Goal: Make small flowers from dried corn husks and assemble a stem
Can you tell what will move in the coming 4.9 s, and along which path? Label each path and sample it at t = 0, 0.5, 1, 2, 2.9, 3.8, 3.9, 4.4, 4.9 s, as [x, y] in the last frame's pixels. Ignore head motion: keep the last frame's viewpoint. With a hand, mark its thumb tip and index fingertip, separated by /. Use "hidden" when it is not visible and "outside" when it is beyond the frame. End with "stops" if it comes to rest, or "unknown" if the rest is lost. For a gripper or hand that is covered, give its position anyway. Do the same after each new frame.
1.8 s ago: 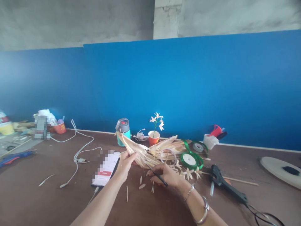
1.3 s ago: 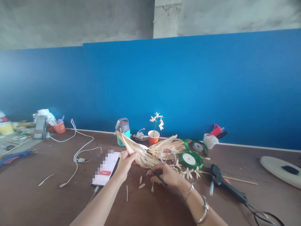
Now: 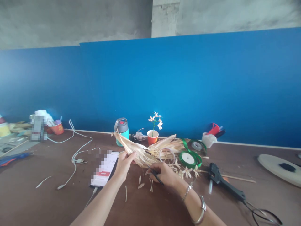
dried corn husk bunch: [134, 151] [134, 151] [133, 151] [134, 151] [134, 151] [134, 155] [134, 155] [135, 156] [136, 157]
left hand: [137, 152]/[137, 154] [137, 152]/[137, 155] [137, 152]/[137, 154] [138, 153]/[139, 155] [139, 154]/[138, 154] [142, 157]/[141, 154] [142, 156]/[141, 154] [141, 157]/[141, 156] [144, 158]/[147, 162]
right hand: [152, 178]/[147, 175] [153, 177]/[147, 175] [149, 177]/[148, 176] [150, 177]/[148, 175] [152, 175]/[148, 174] [149, 174]/[149, 173] [150, 174]/[149, 173] [151, 172]/[148, 171] [150, 169]/[146, 164]

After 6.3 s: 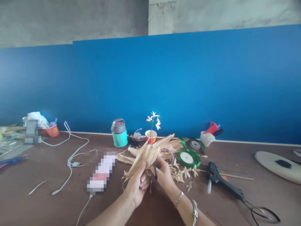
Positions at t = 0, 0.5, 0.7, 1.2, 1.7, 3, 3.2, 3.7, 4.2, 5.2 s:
dried corn husk bunch: [142, 158] [138, 156] [132, 152] [136, 156] [132, 157] [126, 151] [127, 151] [128, 151] [131, 153] [133, 154]
black-handled scissors: [155, 168] [155, 167] [160, 157] [164, 155] [159, 159] [149, 175] [149, 175] [149, 176] [152, 178] [154, 179]
left hand: [146, 162]/[142, 176] [141, 158]/[136, 172] [135, 153]/[131, 162] [138, 156]/[131, 169] [140, 157]/[140, 155] [130, 152]/[129, 150] [132, 152]/[130, 151] [133, 154]/[132, 153] [135, 157]/[134, 156] [137, 159]/[136, 157]
right hand: [150, 168]/[147, 160] [147, 165]/[149, 162] [152, 160]/[154, 155] [155, 157]/[159, 152] [150, 162]/[154, 157] [149, 185]/[146, 185] [149, 184]/[146, 185] [150, 184]/[147, 186] [153, 187]/[150, 188] [156, 187]/[153, 189]

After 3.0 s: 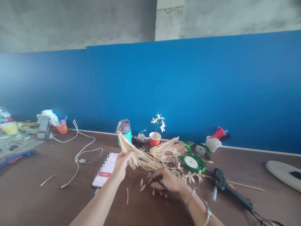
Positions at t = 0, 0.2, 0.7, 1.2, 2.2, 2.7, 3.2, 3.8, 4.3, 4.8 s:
dried corn husk bunch: [131, 151] [131, 152] [133, 151] [135, 153] [137, 154] [138, 155] [139, 154] [141, 157] [141, 153] [141, 151]
black-handled scissors: [152, 177] [152, 177] [153, 177] [155, 179] [158, 182] [159, 182] [159, 169] [159, 166] [159, 165] [161, 162]
left hand: [135, 152]/[134, 151] [136, 153]/[135, 152] [137, 155]/[136, 153] [139, 158]/[138, 156] [141, 160]/[140, 158] [141, 159]/[140, 159] [140, 159]/[138, 152] [136, 157]/[134, 148] [145, 178]/[151, 177] [145, 168]/[147, 171]
right hand: [152, 187]/[149, 186] [152, 186]/[149, 186] [153, 186]/[150, 187] [157, 189]/[154, 190] [159, 190]/[156, 191] [160, 189]/[156, 191] [157, 179]/[155, 179] [155, 173]/[154, 172] [153, 168]/[155, 165] [153, 164]/[162, 162]

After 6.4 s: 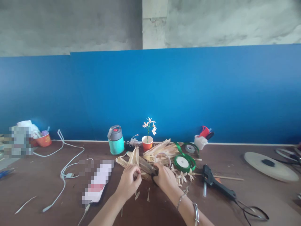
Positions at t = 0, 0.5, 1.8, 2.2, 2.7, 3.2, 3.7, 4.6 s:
right hand: [156, 177]/[153, 167] [155, 176]/[153, 171] [148, 172]/[145, 174] [148, 173]/[148, 176] [148, 173]/[147, 176] [153, 171]/[151, 172] [150, 172]/[148, 174] [151, 170]/[150, 174]

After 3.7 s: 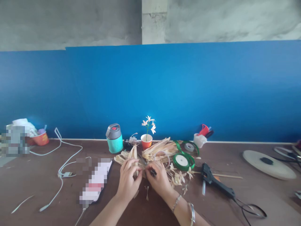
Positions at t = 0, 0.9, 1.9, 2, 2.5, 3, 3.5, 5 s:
small corn husk petal: [136, 194] [136, 194] [136, 194] [136, 194] [141, 175] [144, 174] [143, 174] [143, 171]
left hand: [138, 170]/[141, 172] [136, 170]/[138, 170] [134, 167]/[136, 171] [136, 168]/[137, 171] [138, 173]/[141, 175] stops
right hand: [149, 170]/[147, 172] [150, 169]/[149, 173] [143, 185]/[141, 188] [140, 191]/[139, 195] [146, 181]/[143, 183] [148, 175]/[146, 176] [147, 174]/[146, 177] [147, 172]/[146, 176]

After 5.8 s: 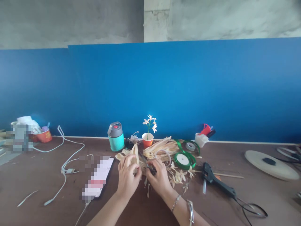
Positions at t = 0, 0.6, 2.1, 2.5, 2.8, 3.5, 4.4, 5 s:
left hand: [137, 167]/[140, 170] [140, 169]/[142, 173] [139, 168]/[143, 170] [139, 169]/[141, 173] [137, 167]/[139, 169] [131, 160]/[134, 160] [131, 162]/[136, 161] [141, 167]/[144, 170]
right hand: [150, 168]/[147, 166] [147, 169]/[147, 173] [147, 168]/[146, 170] [150, 168]/[149, 172] [152, 166]/[149, 166] [144, 178]/[144, 178] [140, 183]/[138, 184] [147, 167]/[146, 169]

